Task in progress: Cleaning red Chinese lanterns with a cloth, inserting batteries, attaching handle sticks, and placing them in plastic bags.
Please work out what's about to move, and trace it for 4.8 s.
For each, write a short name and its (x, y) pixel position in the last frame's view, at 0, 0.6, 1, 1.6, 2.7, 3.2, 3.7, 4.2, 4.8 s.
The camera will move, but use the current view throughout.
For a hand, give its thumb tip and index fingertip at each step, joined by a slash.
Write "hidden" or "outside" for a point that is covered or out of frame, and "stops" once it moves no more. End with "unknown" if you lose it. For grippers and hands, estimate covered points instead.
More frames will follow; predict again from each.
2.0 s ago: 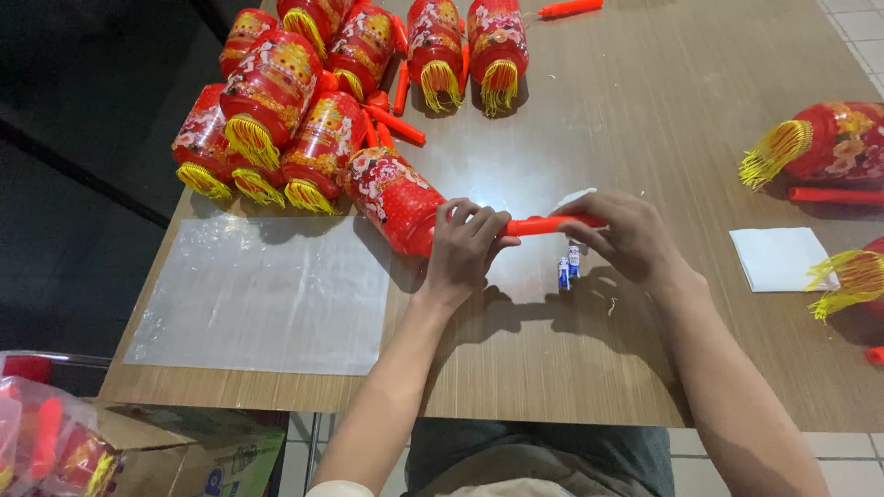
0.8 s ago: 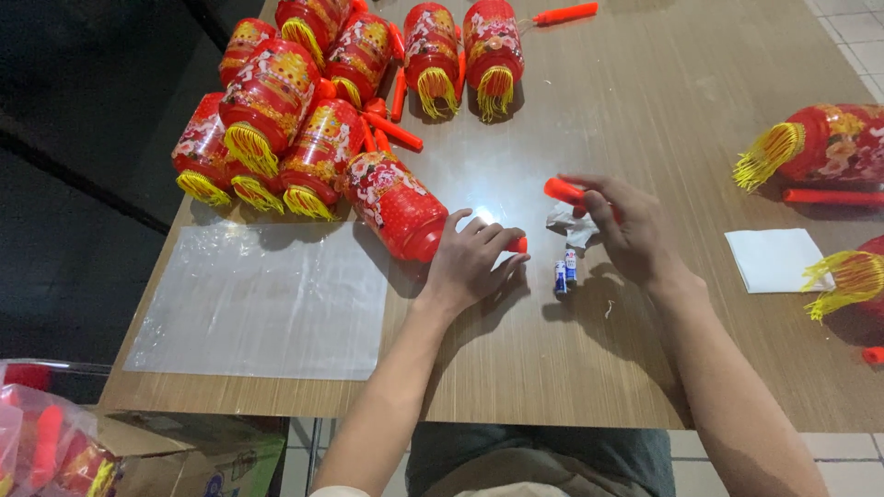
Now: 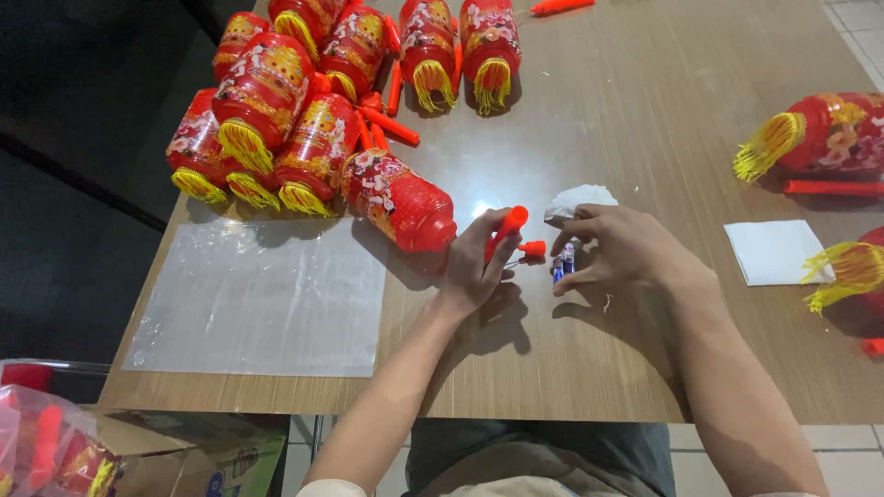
red tube handle stick: (504, 233) (507, 233) (512, 234) (510, 231) (524, 238) (594, 197) (573, 203) (558, 227) (559, 227)
blue and white battery: (558, 272) (556, 260) (554, 216) hidden hidden hidden hidden hidden hidden
blue and white battery: (568, 258) (568, 258) (568, 258) (570, 257) (555, 222) hidden hidden hidden hidden
left hand: (516, 237)/(518, 223) (520, 239)/(518, 223) (525, 242)/(524, 221) (521, 237)/(520, 217) (529, 249)/(516, 213) (525, 249)/(537, 229) (500, 221)/(508, 191) (507, 224)/(519, 200) (512, 231)/(526, 210)
right hand: (553, 293)/(560, 253) (551, 290)/(543, 253) (553, 227)/(568, 214) (563, 256)/(589, 247) (539, 250)/(536, 215) (608, 176)/(616, 147) (557, 205)/(547, 171) (538, 242)/(537, 210) (545, 240)/(543, 222)

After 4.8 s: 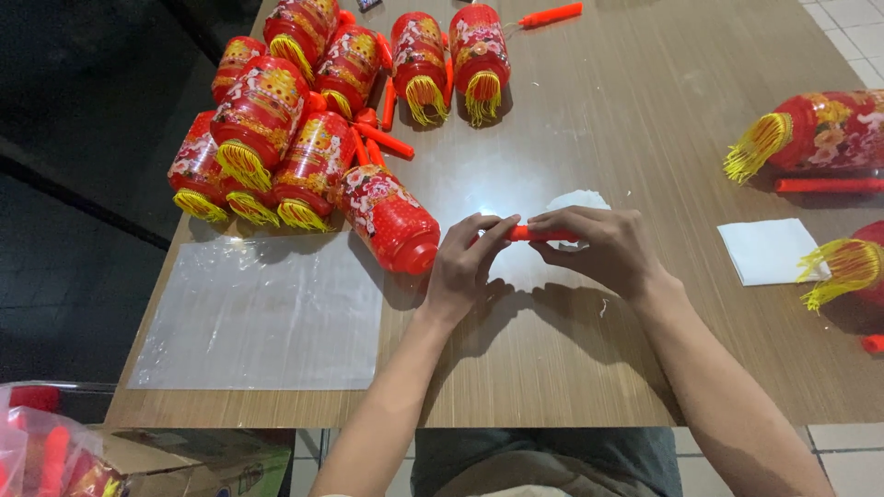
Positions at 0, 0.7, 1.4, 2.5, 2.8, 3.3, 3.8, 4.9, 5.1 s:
red tube handle stick: (550, 233) (547, 237) (538, 236) (536, 230) (539, 228) (534, 232) (535, 237) (535, 230) (554, 208)
left hand: (504, 239)/(517, 218) (507, 240)/(513, 219) (503, 237)/(508, 217) (502, 236)/(505, 216) (503, 234)/(504, 214) (505, 239)/(504, 222) (506, 240)/(506, 223) (483, 234)/(468, 196) (381, 220)/(390, 170)
right hand: (537, 247)/(534, 229) (539, 251)/(536, 221) (543, 254)/(539, 221) (539, 242)/(542, 218) (534, 244)/(538, 207) (539, 234)/(546, 221) (539, 242)/(546, 248) (539, 241)/(529, 223) (557, 227)/(553, 196)

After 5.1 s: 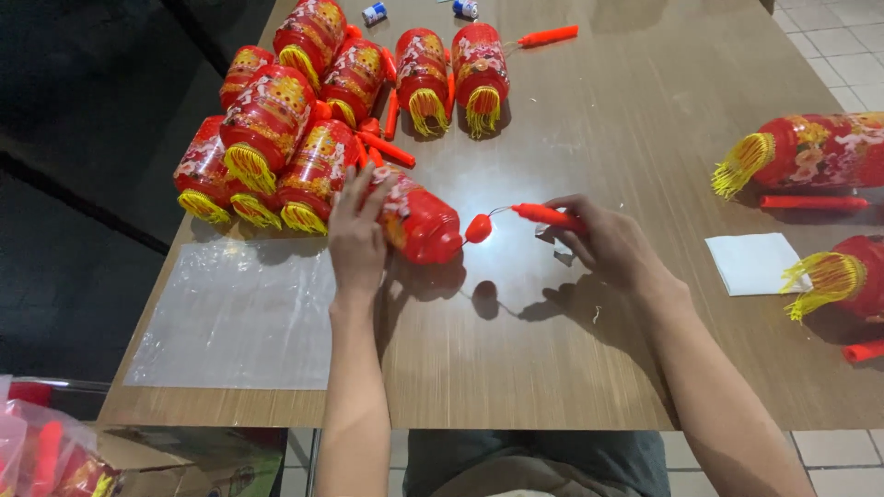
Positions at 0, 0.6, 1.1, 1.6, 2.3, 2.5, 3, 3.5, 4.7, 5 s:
red lantern with yellow tassel: (412, 217) (456, 208) (474, 220) stops
red tube handle stick: (550, 217) (587, 194) (599, 180) stops
left hand: (384, 223)/(394, 176) (465, 240)/(429, 185) (456, 220)/(455, 191) (456, 221)/(457, 194) (452, 221)/(450, 193) stops
right hand: (553, 234)/(550, 206) (570, 208)/(588, 188) (586, 191)/(605, 174) (585, 189)/(602, 170) stops

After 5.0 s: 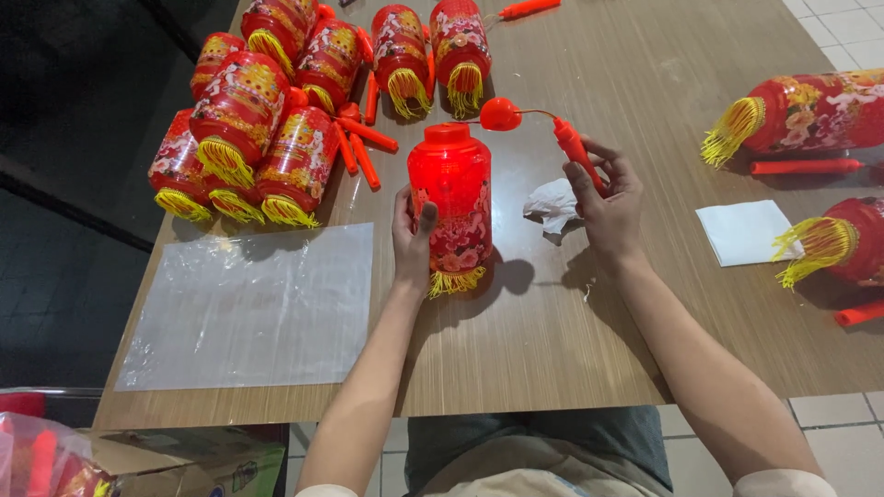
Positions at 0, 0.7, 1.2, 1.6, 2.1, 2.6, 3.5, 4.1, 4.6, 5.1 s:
red lantern with yellow tassel: (450, 202) (451, 201) (450, 200) (451, 200) (464, 218) (416, 179) (397, 194) stops
red tube handle stick: (579, 155) (578, 155) (578, 155) (579, 154) (578, 165) (554, 185) (519, 228) (511, 228) stops
left hand: (436, 203)/(430, 175) (434, 204)/(430, 175) (432, 203)/(429, 176) (435, 208)/(427, 174) (420, 245)/(448, 169) (434, 202)/(401, 158) (505, 243)/(488, 228) (498, 239)/(483, 230) stops
right hand: (570, 165)/(582, 141) (569, 165)/(583, 142) (572, 165)/(583, 142) (576, 164)/(584, 143) (591, 174)/(562, 174) (546, 198)/(563, 172) (516, 229)/(514, 222) (510, 233)/(506, 214) (513, 226)/(508, 210) (512, 228)/(509, 221)

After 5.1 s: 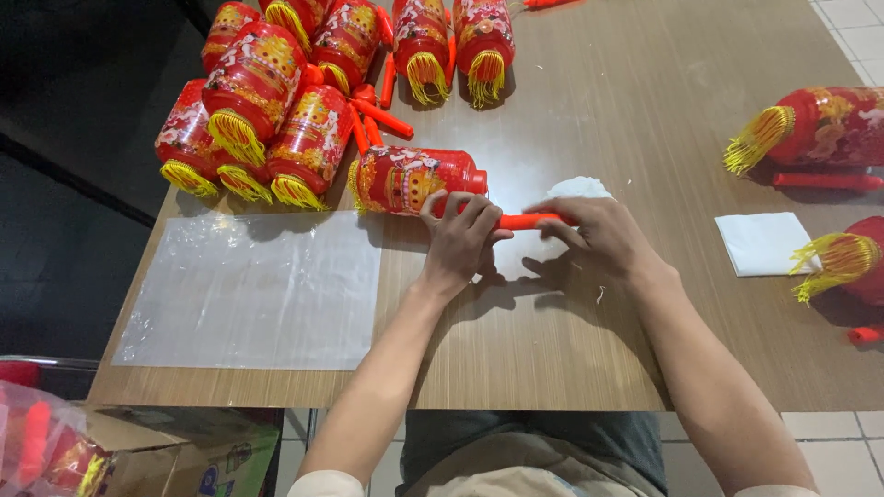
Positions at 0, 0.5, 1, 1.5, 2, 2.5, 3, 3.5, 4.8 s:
red tube handle stick: (530, 221) (529, 221) (529, 221) (531, 223) (531, 224) (551, 217) (502, 213) (465, 202) (522, 223)
blue and white battery: hidden hidden hidden hidden hidden hidden hidden (524, 202) (554, 268)
left hand: (514, 233)/(497, 222) (513, 233)/(497, 220) (514, 233)/(498, 220) (513, 235)/(498, 219) (517, 239)/(499, 224) (513, 230)/(498, 217) (498, 218)/(484, 197) (442, 204)/(436, 185) (514, 234)/(497, 216)
right hand: (534, 224)/(529, 216) (528, 223)/(527, 214) (524, 227)/(524, 207) (520, 240)/(525, 209) (523, 239)/(523, 215) (534, 227)/(535, 185) (538, 202)/(537, 190) (537, 198)/(531, 190) (542, 241)/(547, 200)

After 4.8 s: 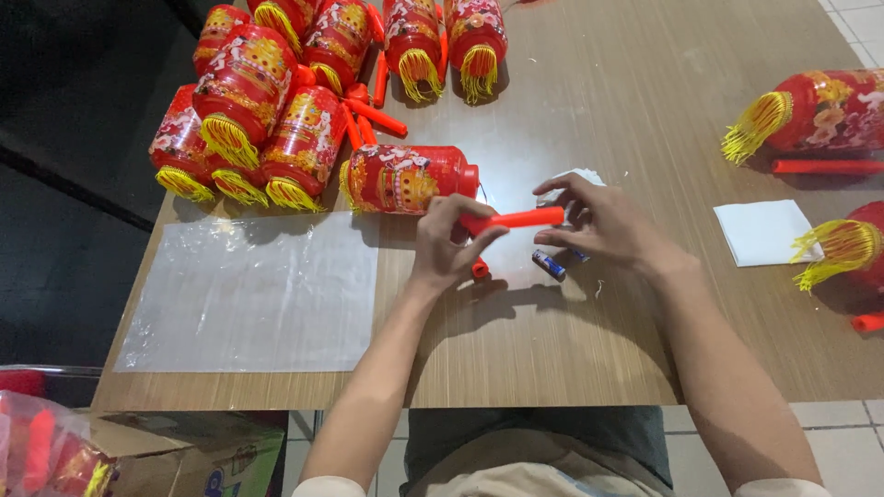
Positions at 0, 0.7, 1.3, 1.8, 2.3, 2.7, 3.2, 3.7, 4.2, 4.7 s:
red tube handle stick: (517, 220) (572, 174) (534, 218) (533, 219) (533, 219) (536, 214) (538, 210) (533, 216) (528, 223) (556, 194)
left hand: (509, 230)/(491, 213) (494, 244)/(497, 226) (500, 223)/(502, 202) (502, 227)/(505, 206) (501, 223)/(508, 202) (498, 223)/(506, 203) (495, 221)/(502, 203) (498, 224)/(503, 207) (495, 229)/(503, 215) (404, 209)/(411, 136)
right hand: (537, 237)/(541, 196) (571, 169)/(564, 186) (530, 228)/(531, 210) (524, 231)/(532, 204) (518, 233)/(528, 195) (519, 230)/(525, 186) (535, 221)/(544, 197) (541, 204)/(543, 216) (538, 214)/(546, 244) (590, 185)/(579, 214)

